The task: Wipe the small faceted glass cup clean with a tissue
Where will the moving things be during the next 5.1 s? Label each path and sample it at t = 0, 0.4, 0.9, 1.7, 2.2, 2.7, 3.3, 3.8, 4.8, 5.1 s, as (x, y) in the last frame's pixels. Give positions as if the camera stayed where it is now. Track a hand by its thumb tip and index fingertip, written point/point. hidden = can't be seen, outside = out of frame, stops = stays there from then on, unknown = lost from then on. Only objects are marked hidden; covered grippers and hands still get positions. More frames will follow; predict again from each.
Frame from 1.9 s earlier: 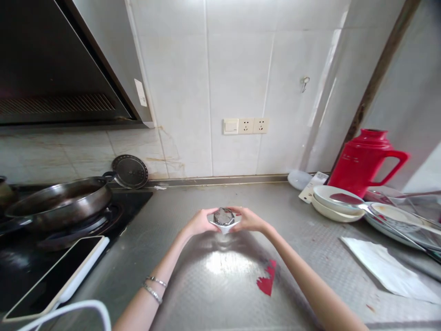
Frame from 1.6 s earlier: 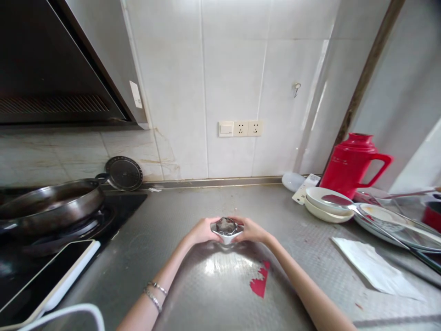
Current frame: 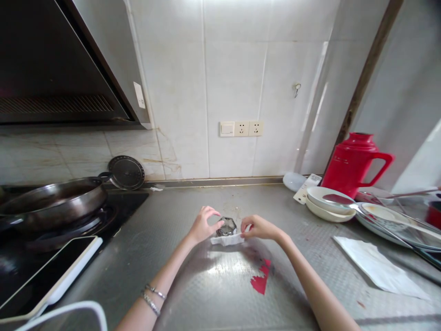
small folded white tissue: (227, 240) (232, 226) (235, 229) (228, 217) (232, 220) (228, 218) (227, 221) (228, 222) (226, 230) (225, 231)
left hand: (223, 222)/(222, 217) (228, 229)/(228, 230) (232, 227)/(231, 225) (224, 214)/(223, 215) (235, 238)/(220, 212) (234, 243)/(225, 216) (231, 238)/(223, 216) (231, 240)/(224, 216) stops
right hand: (241, 236)/(243, 237) (241, 221)/(248, 221) (234, 223)/(235, 217) (230, 218)/(230, 218) (235, 218)/(228, 217) (235, 224)/(227, 220) (234, 228)/(225, 223) (237, 229)/(228, 229) (238, 250)/(227, 246) (230, 249)/(217, 240)

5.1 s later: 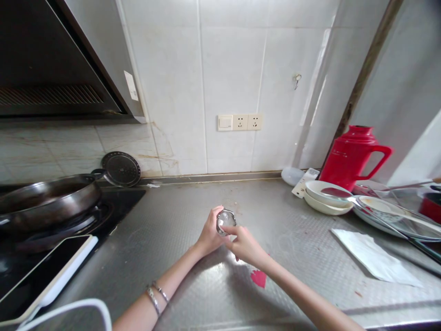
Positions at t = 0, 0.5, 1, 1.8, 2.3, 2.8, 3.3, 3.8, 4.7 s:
small faceted glass cup: (226, 222) (226, 220) (222, 224) (222, 225) (217, 221) (214, 221) (217, 221) (219, 233) (215, 223)
small folded white tissue: (224, 227) (224, 222) (222, 214) (220, 222) (215, 222) (210, 223) (214, 223) (216, 226) (216, 222)
left hand: (227, 234)/(223, 209) (231, 238)/(222, 211) (212, 212)/(227, 216) (218, 209)/(227, 221) (210, 211)/(220, 210) (206, 212)/(217, 213) (211, 208)/(222, 213) (222, 214)/(231, 232) (212, 207)/(224, 215)
right hand: (230, 244)/(216, 236) (228, 229)/(225, 236) (235, 221)/(224, 217) (234, 223)/(225, 225) (230, 240)/(225, 238) (215, 243)/(201, 232) (219, 231)/(212, 234) (230, 230)/(221, 228) (234, 227)/(228, 229)

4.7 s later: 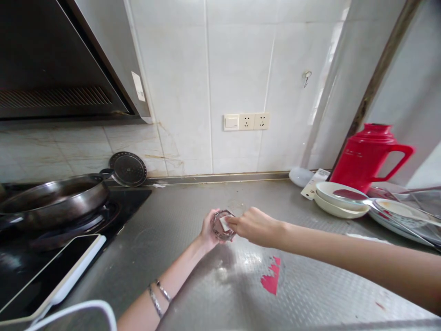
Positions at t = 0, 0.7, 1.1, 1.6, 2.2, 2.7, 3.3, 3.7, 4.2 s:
small faceted glass cup: (224, 225) (222, 223) (223, 224) (224, 227) (224, 225) (228, 229) (227, 227) (231, 236) hidden
small folded white tissue: (225, 223) (217, 222) (218, 225) (224, 228) (225, 225) (225, 232) (231, 217) (229, 231) (227, 224)
left hand: (221, 208)/(233, 217) (215, 209)/(226, 215) (217, 211)/(230, 218) (219, 211)/(230, 218) (219, 211)/(229, 216) (221, 214)/(231, 218) (222, 210)/(234, 221) (231, 217)/(240, 231) unknown
right hand: (244, 230)/(237, 231) (240, 246)/(218, 228) (240, 245)/(228, 242) (239, 243)/(235, 245) (242, 242)/(227, 233) (233, 248)/(239, 250) (245, 223)/(235, 221) (244, 237)/(234, 234) (245, 233)/(233, 231)

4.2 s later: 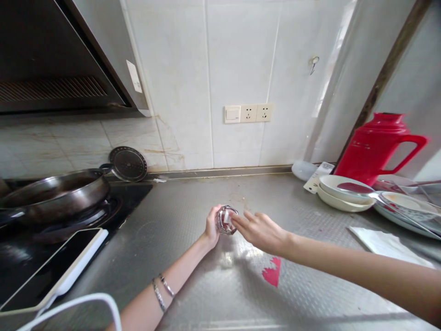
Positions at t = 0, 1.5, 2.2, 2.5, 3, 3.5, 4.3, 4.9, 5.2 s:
small faceted glass cup: hidden (230, 226) (223, 215) (223, 213) (232, 216) (228, 218) (226, 210) (228, 225) (225, 218)
small folded white tissue: (227, 218) (235, 225) (222, 218) (221, 218) (234, 220) (229, 215) (225, 211) (231, 228) (226, 220)
right hand: (246, 227)/(234, 224) (243, 233)/(244, 234) (236, 237)/(220, 225) (226, 235)/(215, 224) (246, 226)/(242, 229) (244, 221)/(243, 226) (226, 224)/(218, 224) (241, 231)/(243, 234) (245, 231)/(231, 227)

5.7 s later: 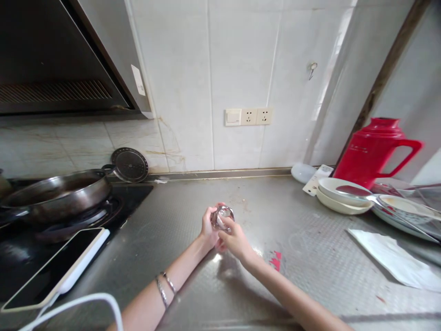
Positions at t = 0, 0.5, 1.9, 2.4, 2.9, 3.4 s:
small folded white tissue: (222, 222) (236, 203) (226, 212) (233, 216) (222, 221) (217, 215)
left hand: (217, 209)/(222, 205) (219, 205)/(227, 205) (221, 207)/(234, 219) (217, 205)/(230, 213) (215, 208)/(223, 211) unknown
right hand: (219, 234)/(211, 221) (237, 205)/(235, 206) (236, 218)/(222, 217) (244, 229)/(229, 221) (235, 239)/(219, 228) (223, 234)/(212, 222)

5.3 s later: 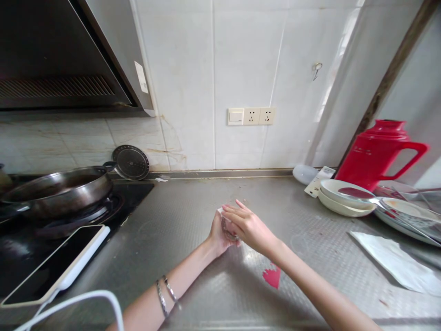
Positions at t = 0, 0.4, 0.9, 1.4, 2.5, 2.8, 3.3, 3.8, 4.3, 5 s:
small faceted glass cup: (229, 227) (232, 222) (229, 218) (230, 227) (230, 223) (230, 221) (228, 215) (226, 210) (221, 203) (224, 205)
small folded white tissue: (221, 211) (235, 207) (226, 225) (225, 211) (218, 215) (227, 205) (247, 205) (245, 208) (237, 215) (242, 211)
right hand: (231, 220)/(219, 216) (246, 221)/(233, 210) (241, 244)/(224, 233) (236, 224)/(223, 214) (227, 231)/(213, 220) (238, 214)/(223, 207) (252, 205)/(245, 201) (249, 209)/(246, 206) (241, 218)/(233, 214) (246, 214)/(237, 211)

